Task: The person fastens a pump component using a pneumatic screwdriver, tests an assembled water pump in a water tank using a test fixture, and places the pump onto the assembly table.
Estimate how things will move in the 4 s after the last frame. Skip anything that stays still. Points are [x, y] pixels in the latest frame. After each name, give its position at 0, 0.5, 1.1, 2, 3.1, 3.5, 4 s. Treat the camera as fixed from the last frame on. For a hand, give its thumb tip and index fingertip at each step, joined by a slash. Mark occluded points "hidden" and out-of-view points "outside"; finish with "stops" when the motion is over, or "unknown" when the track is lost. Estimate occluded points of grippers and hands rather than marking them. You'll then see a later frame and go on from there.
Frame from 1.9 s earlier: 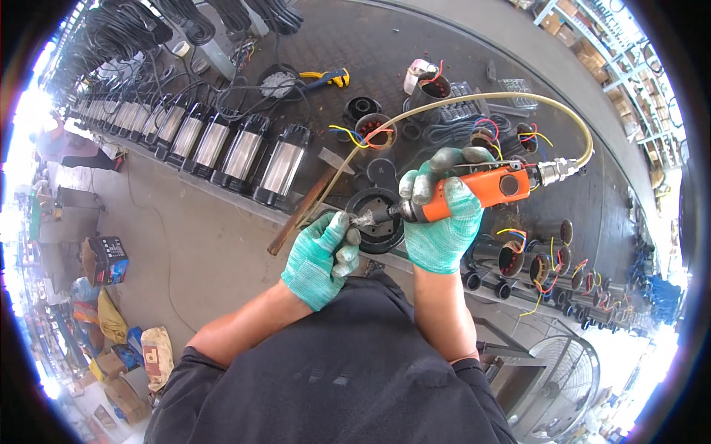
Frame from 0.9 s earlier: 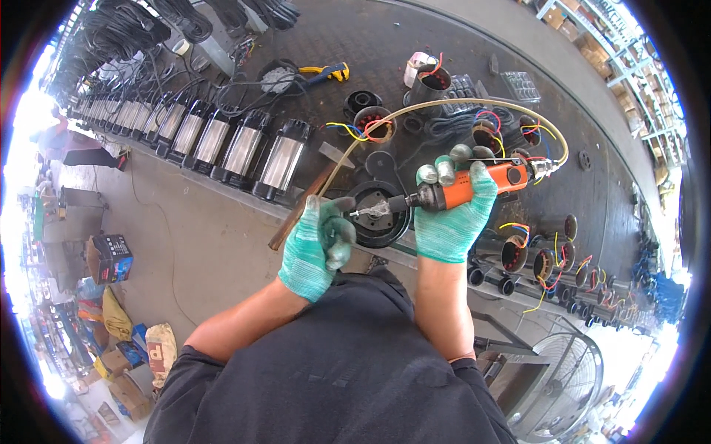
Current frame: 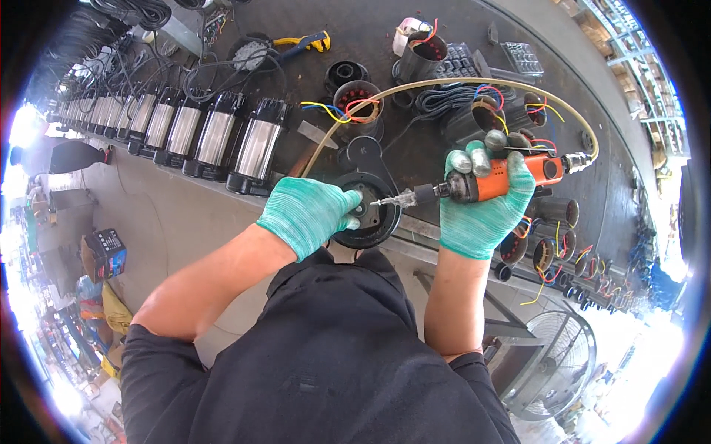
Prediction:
orange pneumatic screwdriver with air hose: [495, 180] [496, 175] [495, 177] [492, 178] [474, 181] [456, 184] [423, 200]
left hand: [353, 224]/[350, 201] [349, 222]/[341, 209] [345, 217]/[345, 205] [348, 219]/[347, 207] [345, 212]/[348, 204] [348, 212]/[351, 205] [341, 220]/[349, 218]
right hand: [519, 161]/[520, 138] [520, 159]/[522, 129] [518, 162]/[521, 132] [513, 162]/[516, 132] [477, 164]/[497, 138] [442, 166]/[471, 135] [376, 191]/[401, 164]

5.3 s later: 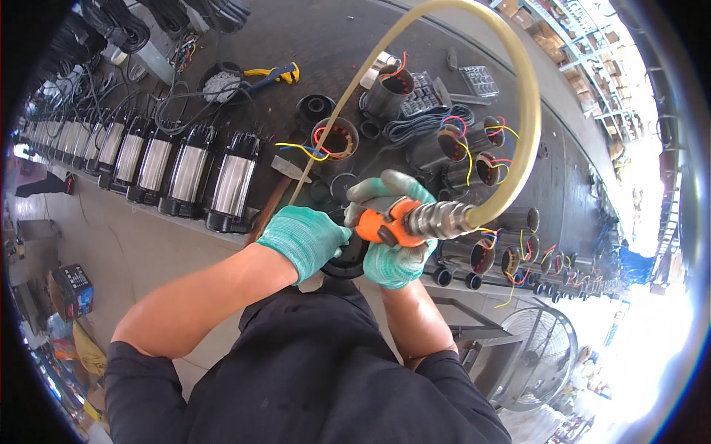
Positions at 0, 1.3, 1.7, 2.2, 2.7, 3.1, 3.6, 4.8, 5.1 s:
orange pneumatic screwdriver with air hose: [383, 222] [412, 221] [410, 225] [465, 228] [457, 220] [450, 214] [449, 216] [443, 226] [446, 226]
left hand: [330, 250]/[329, 244] [318, 266]/[335, 243] [334, 248]/[336, 241] [338, 242]/[337, 225] [300, 249]/[310, 238] [291, 250]/[303, 245] [288, 257]/[304, 249] [309, 260]/[327, 269] [317, 264]/[333, 264]
right hand: [413, 254]/[383, 167] [370, 212]/[394, 184] [363, 218]/[387, 190] [451, 226]/[458, 186] [456, 209]/[451, 174] [455, 199]/[448, 170] [451, 198]/[450, 174] [451, 206]/[456, 178] [458, 206]/[461, 179]

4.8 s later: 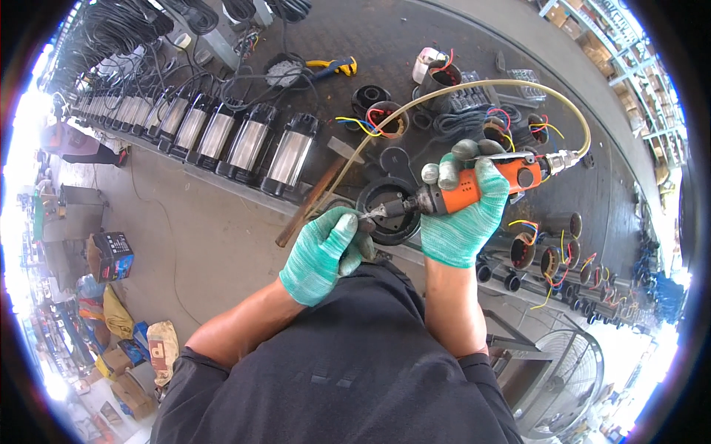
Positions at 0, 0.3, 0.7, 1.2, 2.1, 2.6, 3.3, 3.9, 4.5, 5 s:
orange pneumatic screwdriver with air hose: [478, 186] [481, 188] [484, 184] [453, 172] [392, 186] [400, 181] [435, 196] [449, 207] [381, 189] [436, 160]
left hand: [353, 214]/[369, 228] [360, 218]/[375, 225] [354, 222]/[342, 203] [380, 219]/[360, 193] [387, 209]/[372, 194] [393, 208]/[377, 193] [400, 195]/[385, 185] [338, 158]/[369, 163] [336, 168]/[362, 157] [388, 187]/[388, 162]
right hand: [485, 166]/[490, 143] [491, 167]/[495, 145] [495, 163]/[498, 143] [439, 154]/[452, 136] [356, 197]/[358, 174] [368, 194]/[374, 164] [416, 206]/[426, 200] [424, 217]/[426, 186] [364, 212]/[371, 178] [411, 176]/[415, 151]

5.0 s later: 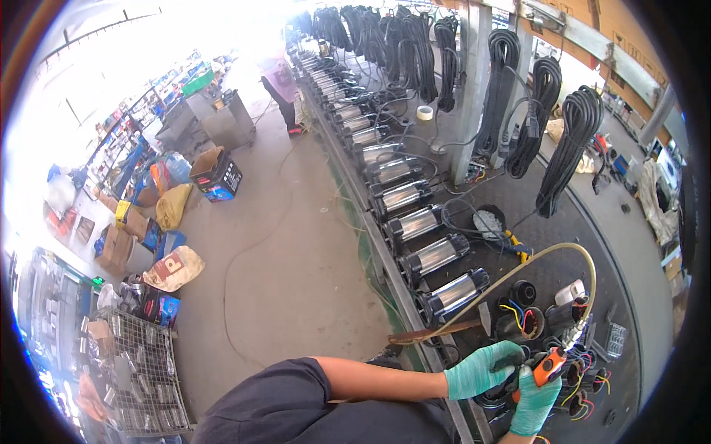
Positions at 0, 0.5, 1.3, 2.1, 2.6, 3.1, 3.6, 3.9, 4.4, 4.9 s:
orange pneumatic screwdriver with air hose: [544, 370] [545, 370] [576, 389] [564, 385] [563, 380] [565, 393] [564, 391] [563, 395] stops
left hand: [512, 368]/[523, 353] [516, 374]/[530, 354] [496, 379]/[502, 379] [495, 371]/[501, 367] [485, 370]/[494, 361] [490, 375]/[497, 370] [486, 366]/[492, 362] [489, 370]/[494, 365] [488, 370]/[493, 366] [492, 376]/[499, 366]
right hand: [525, 370]/[538, 356] [531, 363]/[542, 353] [593, 376]/[591, 361] [580, 374]/[589, 360] [578, 369]/[582, 356] [580, 383]/[591, 369] [580, 384]/[592, 369] [578, 388]/[590, 375] stops

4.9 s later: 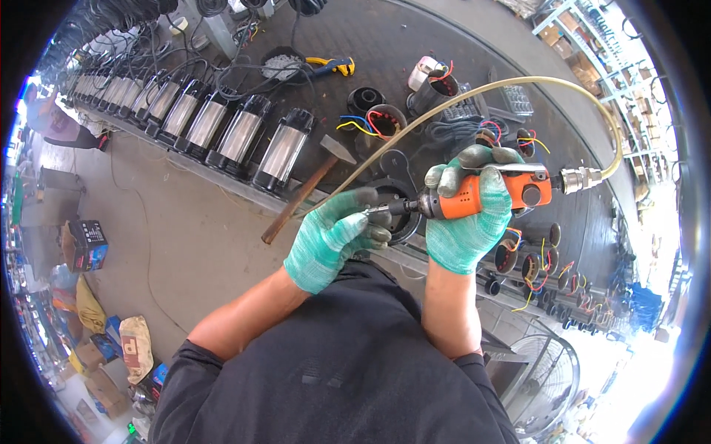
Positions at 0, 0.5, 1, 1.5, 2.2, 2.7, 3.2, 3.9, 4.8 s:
orange pneumatic screwdriver with air hose: [480, 194] [473, 214] [459, 221] [445, 222] [443, 229] [438, 218] [424, 190] [417, 193] [431, 183]
left hand: [364, 214]/[371, 193] [366, 221]/[354, 183] [373, 219]/[366, 181] [383, 210]/[370, 173] [382, 209]/[365, 173] [384, 217]/[363, 179] [387, 214]/[374, 179] [381, 211]/[370, 184] [387, 212]/[373, 182]
right hand: [494, 177]/[504, 148] [467, 197]/[484, 179] [426, 208]/[448, 190] [408, 219]/[430, 188] [406, 223]/[426, 193] [401, 227]/[404, 189] [397, 189]/[413, 147] [378, 200]/[387, 159] [414, 181]/[426, 142]

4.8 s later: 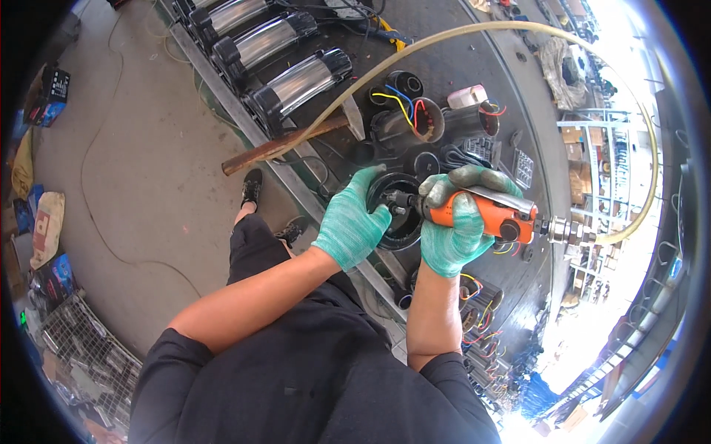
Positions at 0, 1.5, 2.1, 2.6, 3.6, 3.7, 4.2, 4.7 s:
orange pneumatic screwdriver with air hose: [478, 213] [464, 206] [522, 223] [494, 214] [492, 224] [494, 221] [527, 205] [374, 47]
right hand: [463, 200]/[495, 171] [407, 200]/[437, 164] [499, 209]/[532, 175] [478, 194]/[505, 178] [450, 209]/[482, 182] [453, 211]/[483, 183] [491, 209]/[517, 163] [383, 56]/[378, 42]

